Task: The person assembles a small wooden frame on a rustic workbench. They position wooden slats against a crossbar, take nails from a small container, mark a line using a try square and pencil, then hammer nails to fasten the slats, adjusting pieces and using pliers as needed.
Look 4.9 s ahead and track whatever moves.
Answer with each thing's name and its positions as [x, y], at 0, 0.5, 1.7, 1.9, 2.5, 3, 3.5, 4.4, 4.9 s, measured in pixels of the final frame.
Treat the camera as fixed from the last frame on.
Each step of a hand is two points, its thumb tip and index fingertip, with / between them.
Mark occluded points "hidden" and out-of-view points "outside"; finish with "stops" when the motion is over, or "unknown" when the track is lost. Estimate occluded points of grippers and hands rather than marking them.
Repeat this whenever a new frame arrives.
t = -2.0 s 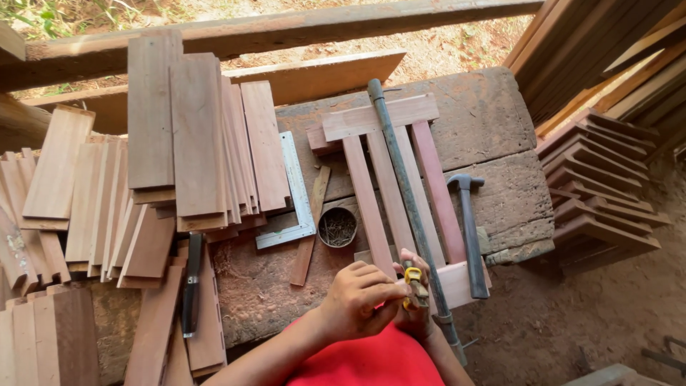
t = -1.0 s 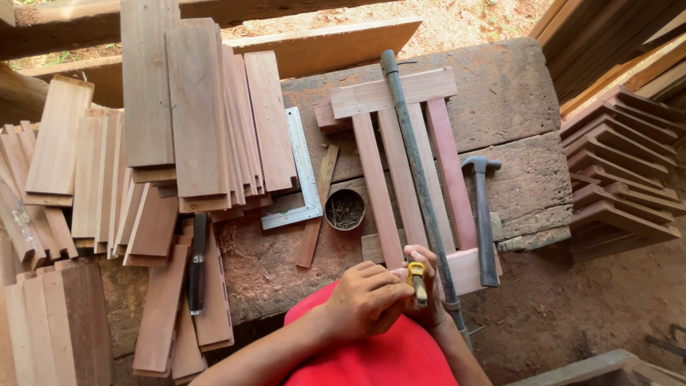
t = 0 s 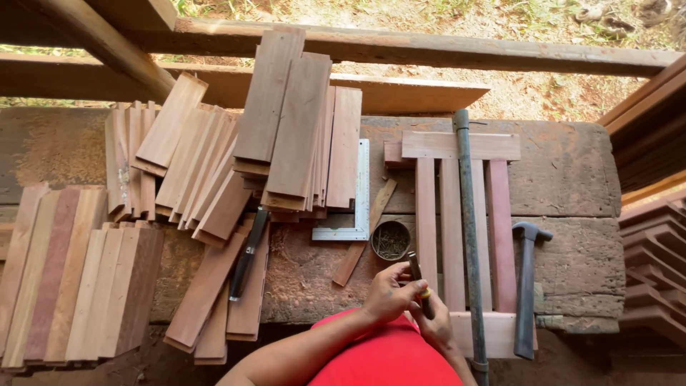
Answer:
yellow and black pliers: [421, 287] [378, 298] [367, 274] [391, 273] stops
claw hammer with dark handle: [526, 283] [526, 283] [526, 283] [526, 283] [526, 283] [526, 283] [526, 283] [529, 272] [518, 226]
left hand: [421, 285]/[424, 274] [363, 286]/[364, 302] [336, 272]/[342, 269] [364, 264]/[364, 252] [467, 154]/[469, 153] [492, 142]/[491, 141] [490, 149]/[487, 149] [484, 153]/[484, 153] [481, 156]/[479, 156]
right hand: [412, 303]/[409, 291] [382, 314]/[396, 302] [377, 292]/[383, 262] [431, 277]/[445, 257] [507, 303]/[534, 302] [506, 306]/[533, 306] [512, 306]/[542, 304] [527, 292]/[547, 285] [520, 236]/[526, 224]

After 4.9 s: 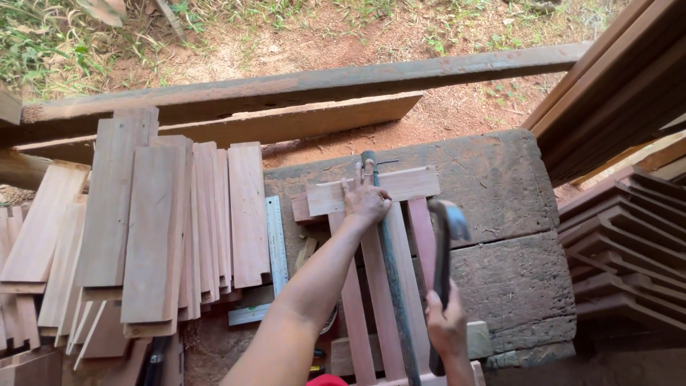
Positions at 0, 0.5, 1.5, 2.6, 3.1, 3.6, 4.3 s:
claw hammer with dark handle: [443, 268] [415, 245] [416, 248] [431, 241] [431, 237] [415, 236] [428, 237]
left hand: [389, 203]/[388, 201] [386, 201]/[385, 203] [351, 184]/[345, 171] stops
right hand: [434, 297]/[441, 276] [412, 271]/[419, 254] [412, 274]/[418, 259] [424, 269]/[429, 255] [425, 263]/[432, 248] [414, 266]/[420, 251] [420, 262]/[427, 254]

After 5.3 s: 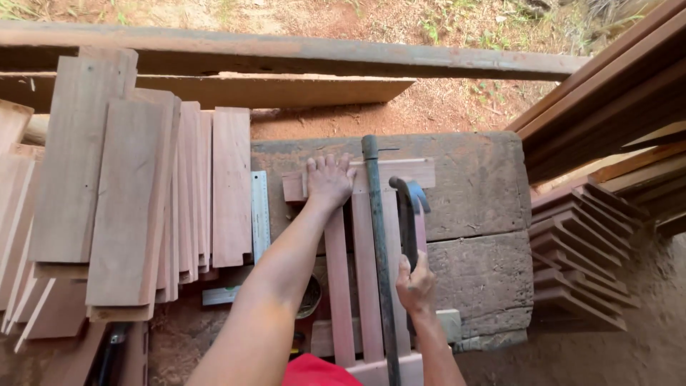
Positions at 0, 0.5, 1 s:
claw hammer with dark handle: [408, 233] [461, 287] [470, 365]
left hand: [351, 167]/[343, 155] [329, 189]/[330, 191] outside/[272, 341]
right hand: [405, 260]/[409, 254] [451, 312]/[469, 301] [392, 351]/[392, 333]

